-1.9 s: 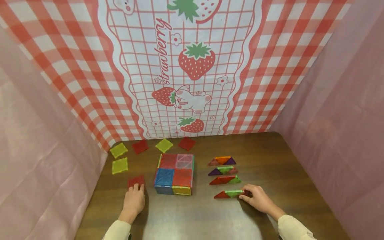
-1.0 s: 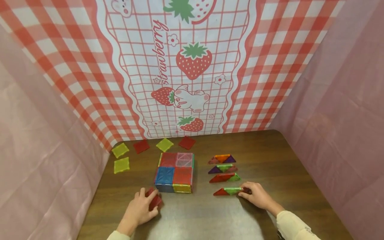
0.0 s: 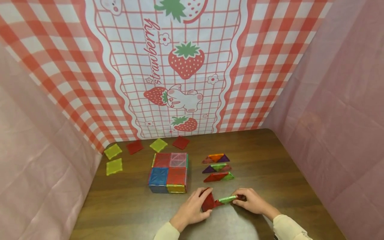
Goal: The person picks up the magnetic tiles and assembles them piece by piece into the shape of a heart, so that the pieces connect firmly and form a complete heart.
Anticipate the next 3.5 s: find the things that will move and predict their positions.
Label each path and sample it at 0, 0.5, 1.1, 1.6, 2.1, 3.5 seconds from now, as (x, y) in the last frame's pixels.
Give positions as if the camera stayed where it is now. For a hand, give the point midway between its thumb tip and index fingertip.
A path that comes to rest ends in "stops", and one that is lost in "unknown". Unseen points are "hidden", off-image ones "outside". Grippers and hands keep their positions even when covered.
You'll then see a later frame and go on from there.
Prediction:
right hand: (234, 200) (234, 202) (228, 199) (229, 202) (229, 202) (231, 179)

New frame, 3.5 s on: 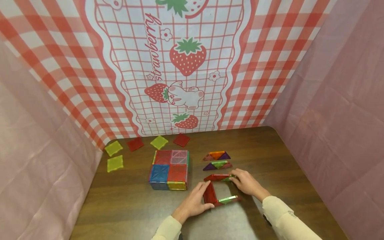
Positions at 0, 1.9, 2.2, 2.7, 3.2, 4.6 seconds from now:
yellow square magnetic tile: (115, 163) (116, 165) (118, 168) (122, 173) (124, 176) (197, 162)
red and green tile trapezoid: (219, 177) (224, 183) (225, 184) (225, 183) (225, 183) (222, 182)
left hand: (216, 191) (123, 150) unknown

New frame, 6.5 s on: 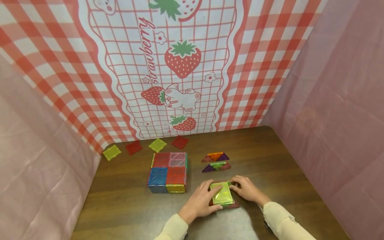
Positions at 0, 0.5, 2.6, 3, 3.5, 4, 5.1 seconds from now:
red square magnetic tile: (134, 147) (134, 147) hidden (136, 167) (136, 182) hidden (236, 191)
left hand: (225, 195) (209, 179) unknown
right hand: (231, 185) (231, 185) (232, 186) (231, 184) (233, 184) (233, 184) (240, 184)

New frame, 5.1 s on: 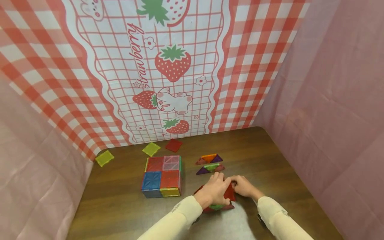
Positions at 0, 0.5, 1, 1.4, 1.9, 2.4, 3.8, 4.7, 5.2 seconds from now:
yellow square magnetic tile: (215, 194) (215, 194) (215, 194) (215, 194) (212, 197) (207, 190) hidden hidden hidden
red square magnetic tile: (230, 192) (229, 196) (227, 195) (225, 191) hidden hidden (189, 196) (182, 198) (157, 205)
red, green and pink tile trapezoid: (217, 207) (217, 207) (217, 207) (217, 207) (213, 210) (208, 207) (178, 182) (173, 183) (149, 190)
multicolored magnetic tile box: (163, 175) (163, 175) (163, 175) (163, 175) (161, 179) (157, 194) (158, 200) (152, 201) (122, 213)
left hand: (233, 191) (235, 194) (227, 186) (171, 155) (157, 161) (145, 179) (142, 188) (136, 187) (143, 187)
right hand: (234, 185) (232, 186) (231, 182) (219, 185) (210, 199) (207, 188) (185, 172) (182, 172) (162, 182)

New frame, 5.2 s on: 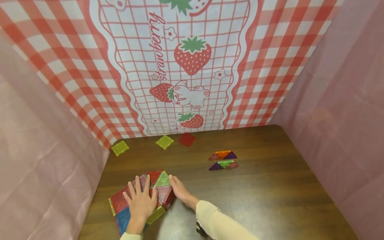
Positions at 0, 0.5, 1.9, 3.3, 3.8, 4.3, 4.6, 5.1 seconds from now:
red square magnetic tile: (170, 198) (151, 186) hidden (151, 186) stops
red square magnetic tile: (187, 139) (187, 139) (187, 140) (189, 170) (195, 170) stops
red, green and pink tile trapezoid: (163, 183) (143, 174) stops
purple, green and pink tile trapezoid: (224, 165) (223, 164) (221, 171) (219, 172) (215, 175) stops
multicolored magnetic tile box: (137, 203) (119, 197) stops
left hand: (157, 180) (138, 172) (193, 148) (192, 168) (199, 168) (204, 169) stops
right hand: (175, 176) (230, 162) (231, 171) (230, 172) (226, 175) (222, 177) (231, 163) (232, 153)

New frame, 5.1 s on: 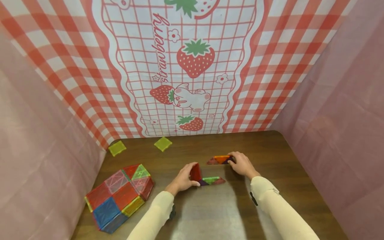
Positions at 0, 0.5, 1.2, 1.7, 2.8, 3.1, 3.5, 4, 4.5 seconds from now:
yellow square magnetic tile: (163, 143) (163, 143) (163, 143) (163, 143) (175, 153) (183, 164) (184, 164) (195, 158) (215, 166)
pink, orange and purple tile trapezoid: (221, 159) (217, 161) (210, 164) (211, 164) (212, 165) (212, 165) (212, 165) (212, 165) (223, 165)
left hand: (202, 172) (202, 172) (205, 171) (203, 171) (176, 167) (186, 171) (187, 169) (197, 160) (217, 167)
right hand: (231, 157) (227, 160) (219, 163) (220, 163) (223, 166) stops

